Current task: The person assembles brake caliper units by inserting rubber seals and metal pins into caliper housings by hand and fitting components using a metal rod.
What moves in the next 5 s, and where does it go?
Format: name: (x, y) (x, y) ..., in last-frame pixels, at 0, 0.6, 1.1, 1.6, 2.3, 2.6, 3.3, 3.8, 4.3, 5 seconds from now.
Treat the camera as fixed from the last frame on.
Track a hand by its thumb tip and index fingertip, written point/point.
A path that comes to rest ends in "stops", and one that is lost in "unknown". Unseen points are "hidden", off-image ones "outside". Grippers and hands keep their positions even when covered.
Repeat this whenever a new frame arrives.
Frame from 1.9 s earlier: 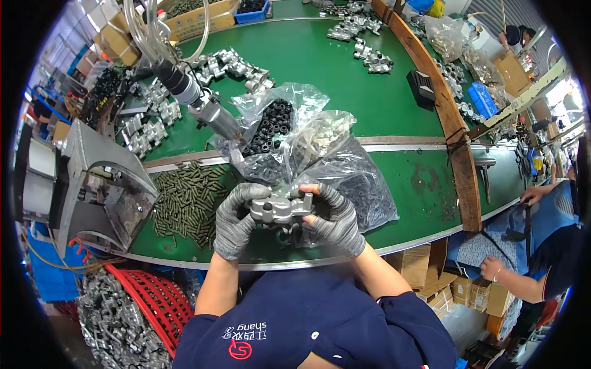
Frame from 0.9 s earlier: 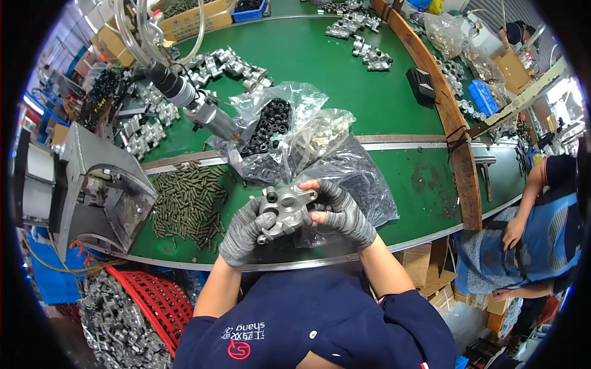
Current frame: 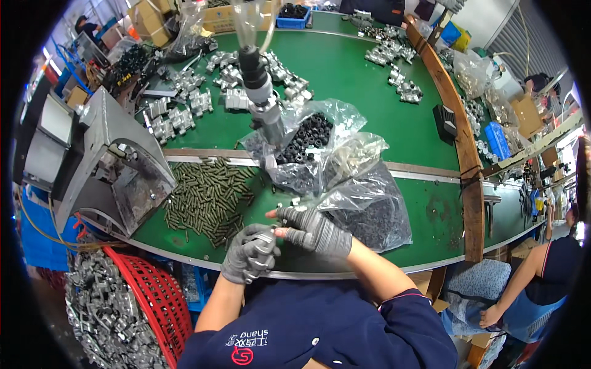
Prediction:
silver caliper housing: (261, 247) (252, 233) (320, 225) (359, 233) hidden hidden (371, 228) (386, 241) (423, 251) (446, 250)
left hand: (252, 247)/(269, 226) (251, 227)/(263, 207) (313, 231)/(305, 196) (338, 230)/(339, 199) (352, 217)/(356, 199) (359, 218)/(364, 202) (364, 227)/(367, 210) (368, 235)/(378, 214) (393, 242)/(395, 219) (407, 255)/(406, 231)
right hand: (283, 224)/(280, 214) (311, 148)/(307, 141) (338, 213)/(335, 199) (361, 216)/(365, 204) (380, 218)/(378, 208) (379, 211)/(376, 200) (380, 216)/(380, 205) (390, 227)/(389, 212) (416, 232)/(419, 218) (418, 242)/(428, 231)

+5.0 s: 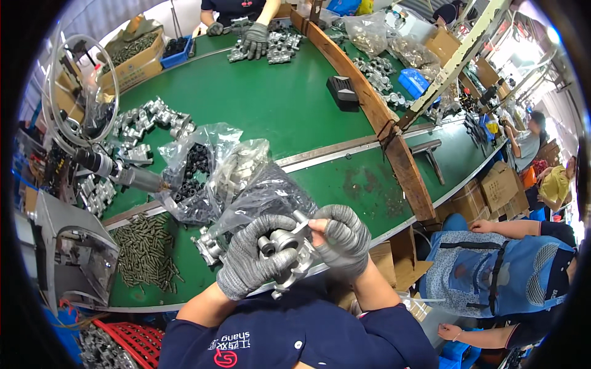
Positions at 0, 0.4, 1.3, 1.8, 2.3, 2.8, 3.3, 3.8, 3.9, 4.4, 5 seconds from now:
silver caliper housing: (287, 254) (289, 257) (284, 259) (289, 264) (321, 143) (287, 72) stops
silver caliper housing: (137, 154) (137, 154) (137, 154) (137, 154) (137, 154) (137, 154) (143, 154) (147, 154) (144, 155) (147, 244) (226, 236)
left hand: (294, 256)/(290, 229) (297, 264)/(293, 233) (292, 261)/(290, 234) (292, 273)/(297, 240) (241, 207)/(239, 190) (192, 229)/(190, 221) (164, 227)/(163, 217) (153, 159)/(152, 147) (150, 154)/(148, 143) (161, 241)/(152, 223) (182, 226)/(210, 211)
right hand: (312, 236)/(312, 223) (313, 239)/(312, 228) (311, 241)/(304, 223) (310, 263)/(299, 243) (334, 153)/(337, 153) (315, 138)/(316, 132) (206, 181)/(206, 168) (213, 199)/(210, 185) (213, 200)/(211, 186) (178, 238)/(169, 217) (230, 233)/(229, 212)

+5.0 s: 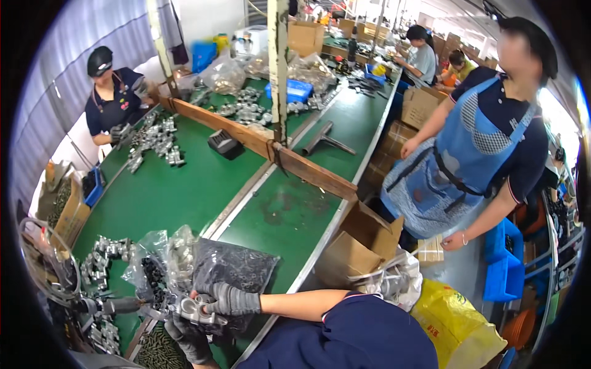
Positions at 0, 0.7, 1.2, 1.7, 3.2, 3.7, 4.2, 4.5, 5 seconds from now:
silver caliper housing: (197, 312) (183, 315) (172, 318) (170, 325) (189, 349) (197, 346) (188, 349) stops
small clear plastic bag: (182, 254) (182, 254) (182, 254) (182, 254) (189, 255) (189, 255) (190, 251) (175, 234) (205, 226)
left hand: (168, 322)/(181, 301) (172, 316)/(183, 298) (172, 318)/(181, 304) (176, 329)/(172, 312) (190, 344)/(179, 335) (195, 346)/(181, 339) (195, 276)/(188, 280) (183, 272)/(172, 262) (188, 225)/(183, 217)
right hand: (202, 309)/(192, 294) (206, 308)/(194, 293) (202, 320)/(188, 297) (208, 324)/(193, 307) (197, 254)/(196, 249) (190, 259)/(190, 249) (188, 231)/(190, 225) (181, 230)/(177, 226) (200, 218)/(197, 203)

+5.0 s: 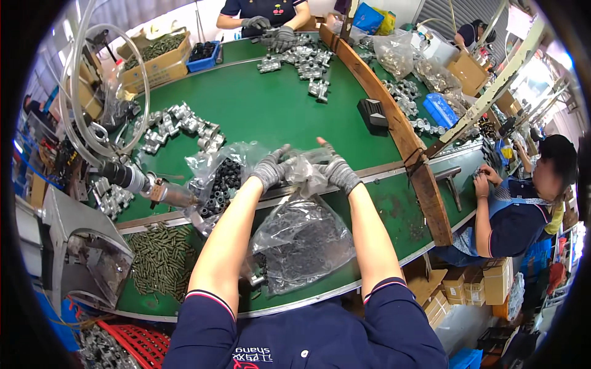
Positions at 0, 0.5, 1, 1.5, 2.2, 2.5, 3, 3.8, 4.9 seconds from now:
silver caliper housing: (254, 272) (254, 272) (254, 272) (254, 272) hidden hidden hidden (242, 261) (249, 263)
small clear plastic bag: (304, 172) (261, 193) (247, 196) (246, 173) (375, 271) (443, 328) (384, 326) hidden hidden
left hand: (292, 161)/(289, 149) (248, 163)/(257, 159) (218, 165)/(225, 158) (219, 140)/(231, 133) (331, 241)/(341, 237) (391, 314)/(393, 304) (343, 309)/(339, 305) (243, 284)/(230, 264) (261, 265)/(266, 258)
right hand: (309, 163)/(315, 147) (305, 199)/(290, 172) (295, 186)/(289, 180) (259, 190)/(269, 141) (344, 296)/(359, 278) (399, 322)/(401, 318) (365, 324)/(365, 323) (338, 276)/(334, 271) (271, 269)/(270, 257)

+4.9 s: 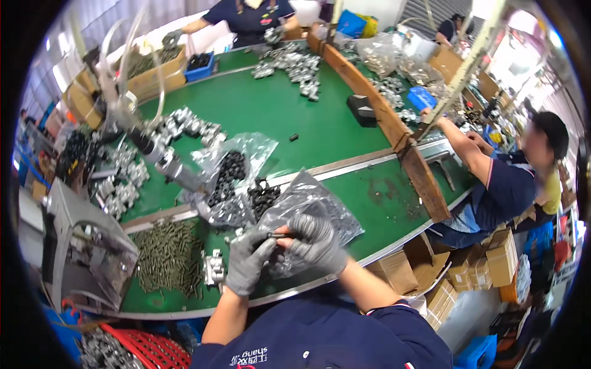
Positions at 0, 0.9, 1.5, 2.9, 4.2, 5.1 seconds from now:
silver caliper housing: (259, 244) hidden hidden (246, 243) hidden (309, 243)
left hand: (271, 241)/(276, 235) (288, 248)/(289, 235) (285, 264)/(279, 252) (223, 234)/(243, 222) (291, 223)/(298, 222) (317, 244)/(316, 238)
right hand: (281, 244)/(280, 232) (288, 238)/(287, 237) (284, 255)/(285, 250) (271, 230)/(268, 228) (311, 232)/(311, 235) (323, 246)/(327, 241)

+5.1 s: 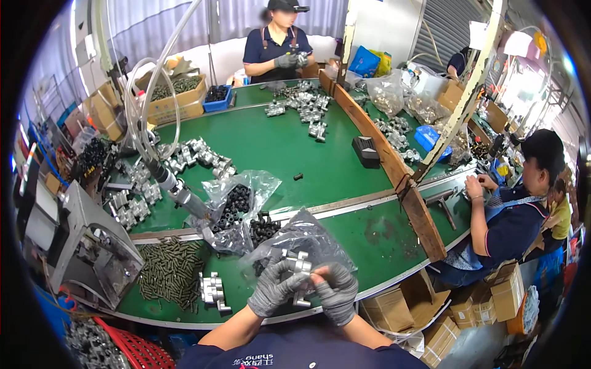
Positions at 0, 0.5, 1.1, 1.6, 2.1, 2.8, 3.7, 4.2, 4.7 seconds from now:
silver caliper housing: (295, 274) (298, 288) (297, 279) (293, 272) (288, 266) (276, 292) (229, 275) (225, 270) (255, 259)
left hand: (304, 276)/(305, 270) (298, 271)/(303, 269) (295, 273)/(300, 269) (304, 288)/(298, 269) (300, 287)/(293, 266) (276, 317)/(274, 283) (220, 275)/(233, 262) (229, 276)/(232, 262) (262, 274)/(250, 255)
right hand: (311, 278)/(314, 274) (305, 280)/(298, 264) (309, 282)/(310, 271) (308, 281)/(303, 275) (310, 275)/(306, 275) (285, 288)/(280, 273) (263, 218)/(260, 215) (249, 209)/(252, 203) (289, 258)/(286, 249)

